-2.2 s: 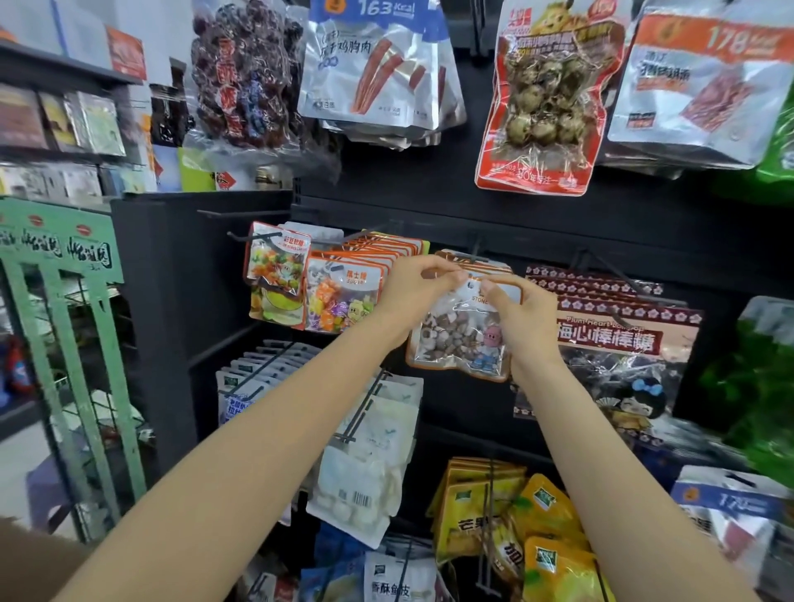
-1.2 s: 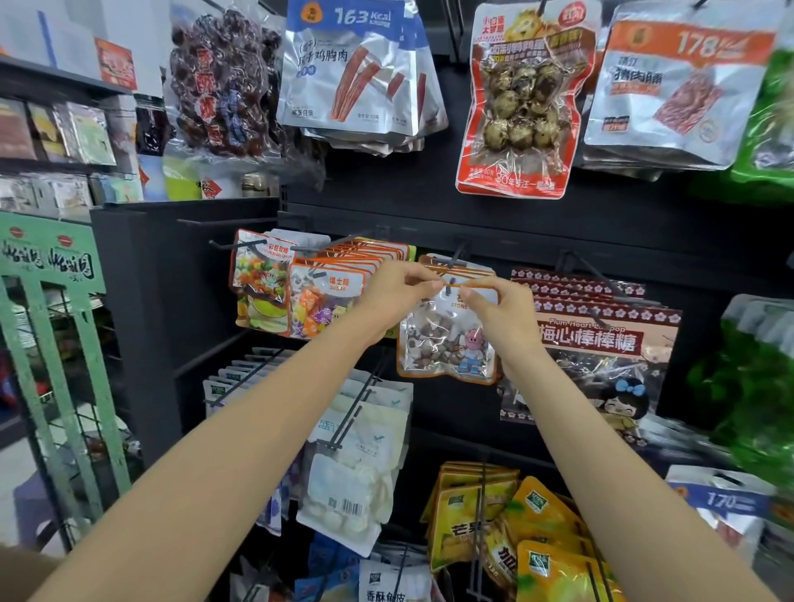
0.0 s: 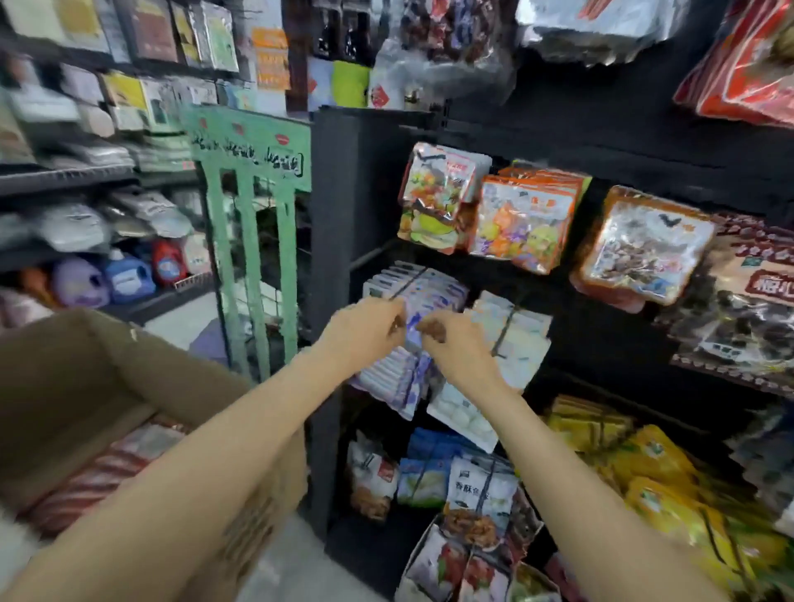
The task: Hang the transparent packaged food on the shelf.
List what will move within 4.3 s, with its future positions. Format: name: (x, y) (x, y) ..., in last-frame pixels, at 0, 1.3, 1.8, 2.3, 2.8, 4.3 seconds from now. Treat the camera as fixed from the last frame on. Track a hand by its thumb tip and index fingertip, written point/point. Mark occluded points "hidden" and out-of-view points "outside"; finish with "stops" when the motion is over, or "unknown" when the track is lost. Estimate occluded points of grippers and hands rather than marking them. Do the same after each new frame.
clear candy pouch with orange rim: hidden (146, 488) (178, 391) (461, 324) (649, 271) (642, 250)
left hand: (401, 325)/(399, 323) (124, 493)/(125, 484) (135, 367)/(136, 380) (455, 278)/(457, 266) (662, 207)/(654, 212) (565, 263)/(580, 241)
right hand: (425, 336)/(417, 330) (160, 488)/(165, 484) (185, 376)/(193, 377) (482, 270)/(482, 284) (692, 216)/(675, 229) (606, 290)/(608, 266)

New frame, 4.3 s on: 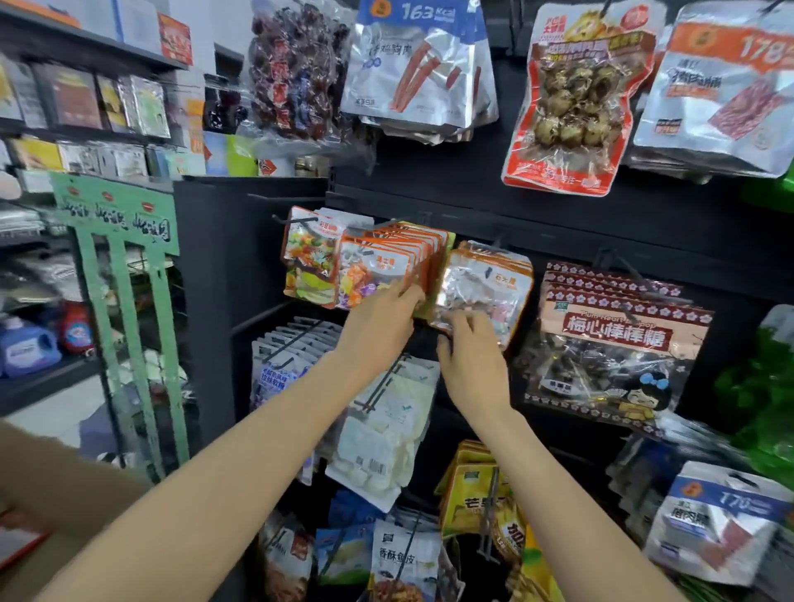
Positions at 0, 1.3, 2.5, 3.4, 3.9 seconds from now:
clear candy pouch with orange rim: hidden outside (208, 367) (479, 314) (481, 296)
left hand: (405, 314)/(419, 293) outside (253, 307)/(249, 306) (465, 257)/(470, 258) (472, 313)/(481, 248)
right hand: (443, 337)/(446, 314) outside (255, 316)/(257, 344) (499, 265)/(492, 276) (474, 307)/(498, 255)

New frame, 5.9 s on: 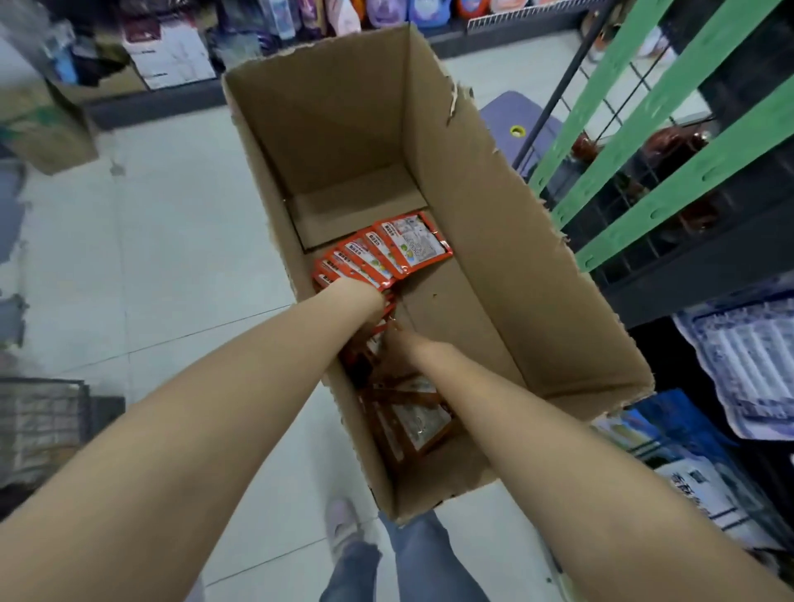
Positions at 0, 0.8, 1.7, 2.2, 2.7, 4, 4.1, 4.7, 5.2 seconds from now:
clear candy pouch with orange rim: hidden (409, 382) (409, 382) (409, 382) (409, 382) (409, 382) (409, 382) (392, 365) (410, 329)
right hand: (370, 378)/(384, 335) (394, 346)/(395, 345) unknown

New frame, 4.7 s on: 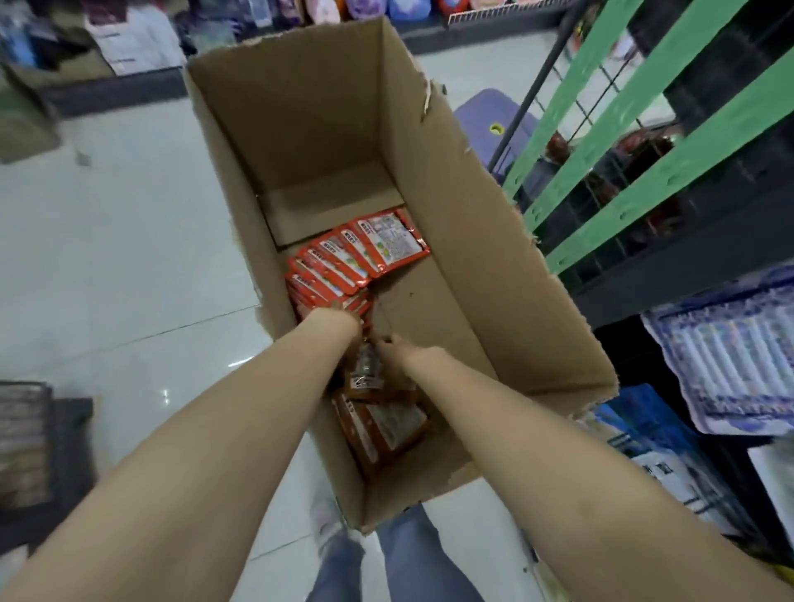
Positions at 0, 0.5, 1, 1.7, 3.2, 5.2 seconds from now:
clear candy pouch with orange rim: (366, 366) (384, 330) (493, 305) hidden hidden hidden
clear candy pouch with orange rim: (397, 423) (397, 423) (397, 423) hidden hidden (413, 386)
left hand: (354, 364)/(351, 337) (363, 310)/(368, 295) (477, 229)/(464, 242) unknown
right hand: (377, 372)/(374, 337) (399, 337)/(399, 326) (513, 274)/(525, 259) unknown

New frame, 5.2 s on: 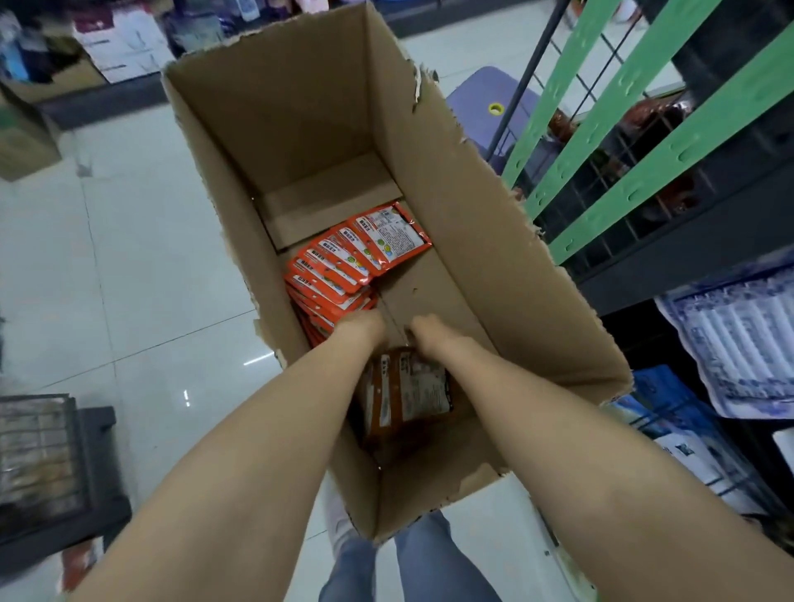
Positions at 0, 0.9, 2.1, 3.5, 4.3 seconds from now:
clear candy pouch with orange rim: (422, 385) (419, 265) hidden hidden hidden
left hand: (376, 339)/(371, 333) (409, 214)/(407, 236) unknown
right hand: (416, 347)/(412, 336) (420, 250)/(446, 163) unknown

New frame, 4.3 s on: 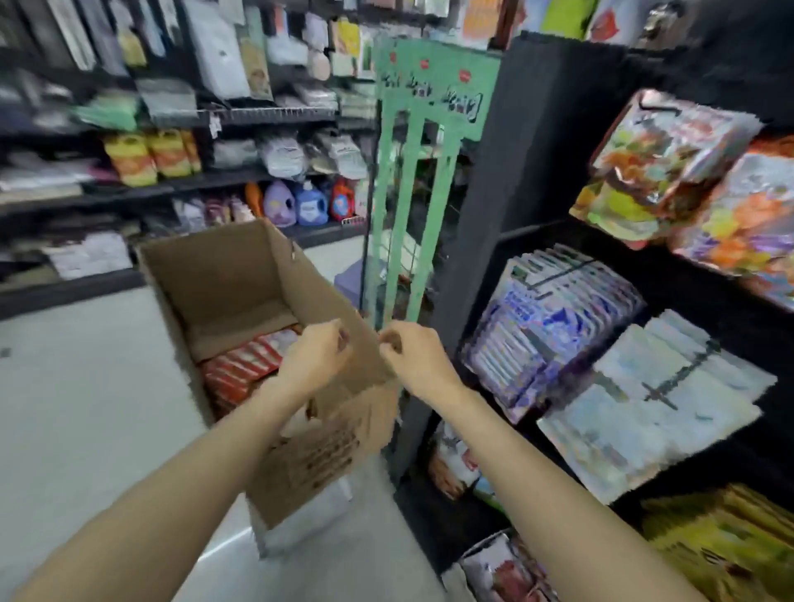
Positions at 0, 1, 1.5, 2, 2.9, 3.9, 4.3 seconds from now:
clear candy pouch with orange rim: hidden (278, 407) (269, 398) (350, 284) outside outside outside
left hand: (350, 342)/(347, 340) (248, 389)/(247, 392) (253, 383)/(248, 388) (339, 272)/(335, 256) outside outside outside
right hand: (382, 342)/(375, 337) (271, 422)/(281, 404) (270, 407)/(274, 402) (372, 281)/(357, 288) outside outside outside

